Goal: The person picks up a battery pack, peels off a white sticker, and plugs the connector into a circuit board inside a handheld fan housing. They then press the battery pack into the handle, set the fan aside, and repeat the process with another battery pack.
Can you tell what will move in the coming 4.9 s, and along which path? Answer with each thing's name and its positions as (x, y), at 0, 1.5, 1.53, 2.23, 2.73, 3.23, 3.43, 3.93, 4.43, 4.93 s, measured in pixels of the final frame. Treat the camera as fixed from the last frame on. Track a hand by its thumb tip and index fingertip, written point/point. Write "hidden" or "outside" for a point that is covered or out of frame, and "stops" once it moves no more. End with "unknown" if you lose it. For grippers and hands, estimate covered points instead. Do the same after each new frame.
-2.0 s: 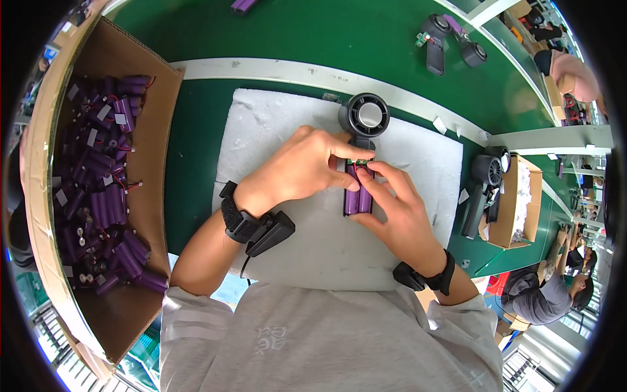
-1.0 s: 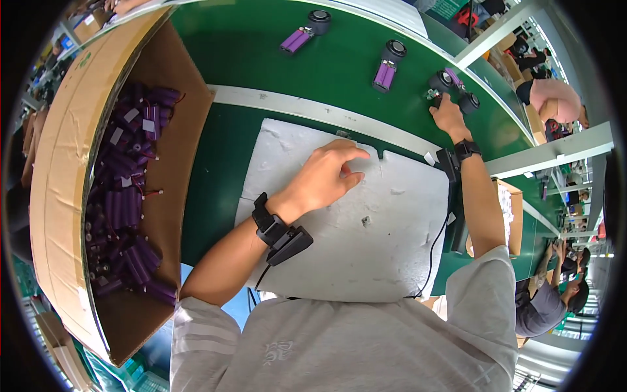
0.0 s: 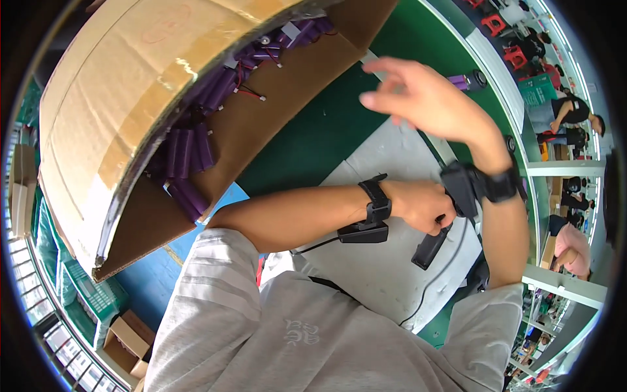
black handheld fan housing: (438, 233) (454, 226) (454, 225) (445, 222) (445, 223) (452, 222) (452, 225) stops
purple battery pack: hidden (440, 252) (439, 253) (432, 257) (431, 258) (439, 251) (438, 252) (438, 252) (431, 262) (443, 260)
left hand: (433, 231)/(437, 227) (423, 229)/(428, 221) (422, 230)/(428, 222) (414, 223)/(428, 230) (416, 237)/(432, 238) (416, 232)/(428, 234) (415, 234)/(427, 236) (429, 246)/(433, 238) (435, 238)/(434, 232) (434, 235)/(433, 231)
right hand: (367, 100)/(365, 73) (424, 235)/(430, 229) (424, 235)/(430, 229) (418, 244)/(424, 238) (416, 245)/(423, 240) (437, 243)/(438, 239) (437, 246)/(437, 243) (425, 244)/(426, 243) (415, 248)/(427, 246) (426, 243)/(431, 238)

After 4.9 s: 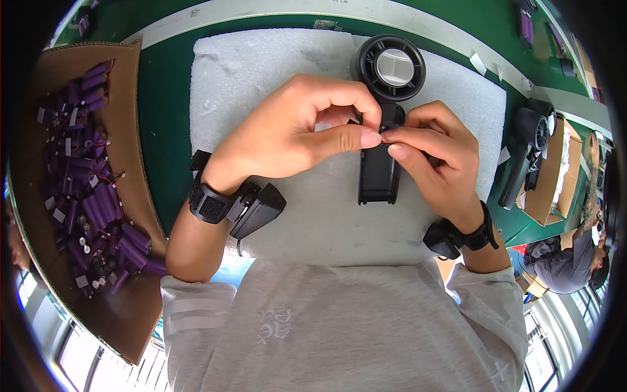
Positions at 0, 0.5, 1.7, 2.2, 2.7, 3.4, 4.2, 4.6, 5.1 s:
purple battery pack: (431, 162) (429, 164) (430, 160) (430, 159) (429, 158) (432, 160) (411, 155) (421, 151) (424, 150)
left hand: (376, 142)/(374, 133) (371, 150)/(379, 129) (357, 144)/(374, 123) (356, 148)/(371, 123) (359, 148)/(379, 123) (366, 139)/(389, 124) (353, 140)/(383, 118) (353, 134)/(383, 113) (361, 136)/(384, 118)
right hand: (386, 148)/(388, 138) (392, 150)/(389, 140) (392, 145)/(391, 139) (390, 145)/(392, 139) (388, 145)/(394, 139) (393, 146)/(396, 140) (381, 143)/(393, 118) (383, 141)/(398, 114) (386, 136)/(401, 106)

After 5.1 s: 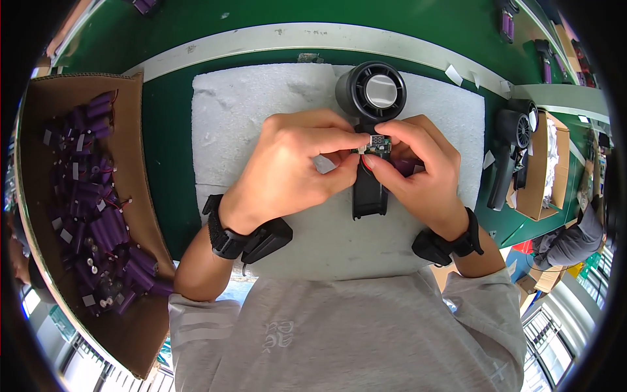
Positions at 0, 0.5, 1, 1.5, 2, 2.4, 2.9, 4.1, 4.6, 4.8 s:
right hand: (370, 155)/(380, 127) (372, 157)/(376, 131) (373, 153)/(375, 131) (378, 161)/(377, 147) (375, 154)/(380, 137) (375, 153)/(379, 136) (374, 153)/(380, 137) (378, 153)/(381, 138) (379, 151)/(389, 138) (377, 151)/(389, 141)

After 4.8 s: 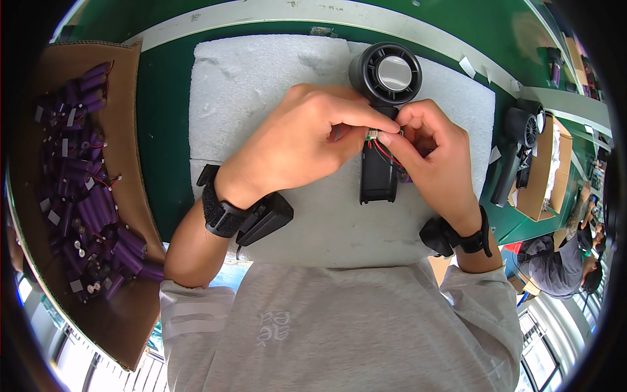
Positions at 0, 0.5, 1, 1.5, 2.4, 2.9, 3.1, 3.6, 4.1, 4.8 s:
black handheld fan housing: (383, 123) (383, 124) (367, 93) stops
purple battery pack: (420, 153) (421, 160) (424, 137) (411, 127) stops
small white sticker: hidden hidden (429, 137) (420, 125) (427, 124) stops
left hand: (354, 132)/(387, 124) (363, 134)/(391, 126) (348, 111)/(374, 92) (344, 117)/(372, 97) stops
right hand: (386, 135)/(399, 126) (390, 154)/(401, 130) (412, 154)/(410, 111) (423, 143)/(425, 127) (419, 147)/(425, 135) (420, 148)/(424, 140) (419, 147)/(424, 143) (425, 140)/(431, 138) (423, 147)/(427, 141) (434, 144)/(439, 137)

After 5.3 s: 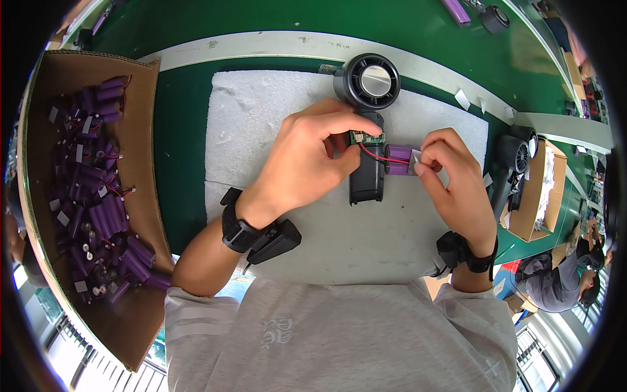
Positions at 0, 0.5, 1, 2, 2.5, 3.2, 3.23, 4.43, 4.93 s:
purple battery pack: (408, 161) (412, 160) (413, 176) (411, 205) (385, 200) (373, 187) (374, 187) (378, 178) (375, 175)
small white sticker: (417, 159) (454, 124) (477, 45) stops
left hand: (349, 153)/(375, 134) (351, 152)/(375, 133) (357, 151)/(376, 134) (363, 155)/(374, 134) (357, 158)/(375, 133) (359, 152)/(376, 134) (360, 152)/(377, 134) (361, 159)/(374, 136) (361, 169)/(374, 136)
right hand: (423, 168)/(431, 164) (433, 172)/(431, 166) (410, 184)/(406, 151) (414, 249)/(392, 156) (388, 239)/(381, 169) (378, 213)/(373, 178) (378, 213)/(374, 179) (373, 204)/(385, 182) (373, 206)/(372, 152)

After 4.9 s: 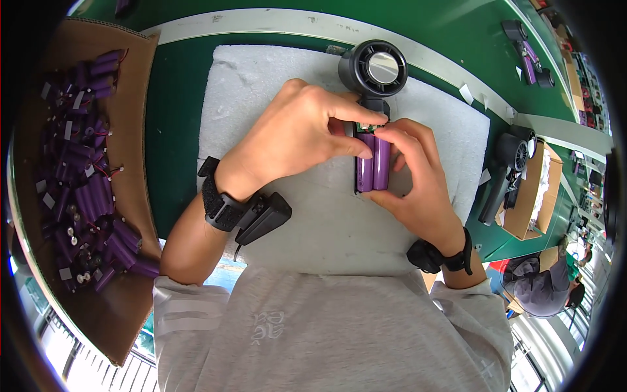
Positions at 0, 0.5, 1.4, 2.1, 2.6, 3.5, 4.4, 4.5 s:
black handheld fan housing: (372, 117) (381, 116) outside stops
purple battery pack: (372, 163) (379, 162) (446, 8) stops
purple battery pack: hidden hidden hidden hidden (109, 96) (416, 162) (399, 162) (402, 164)
left hand: (364, 152)/(380, 118) (367, 148)/(382, 117) (352, 83)/(354, 49) (131, 71)/(115, 69) (105, 91)/(105, 86) (441, 123)/(437, 135) (447, 149)/(430, 147) (449, 156)/(430, 152)
right hand: (372, 192)/(376, 135) (377, 188)/(374, 137) (417, 138)/(414, 106) (407, 171)/(403, 168) (404, 176)/(402, 173) (405, 189)/(434, 118) (405, 185)/(403, 191) (405, 184)/(402, 190)

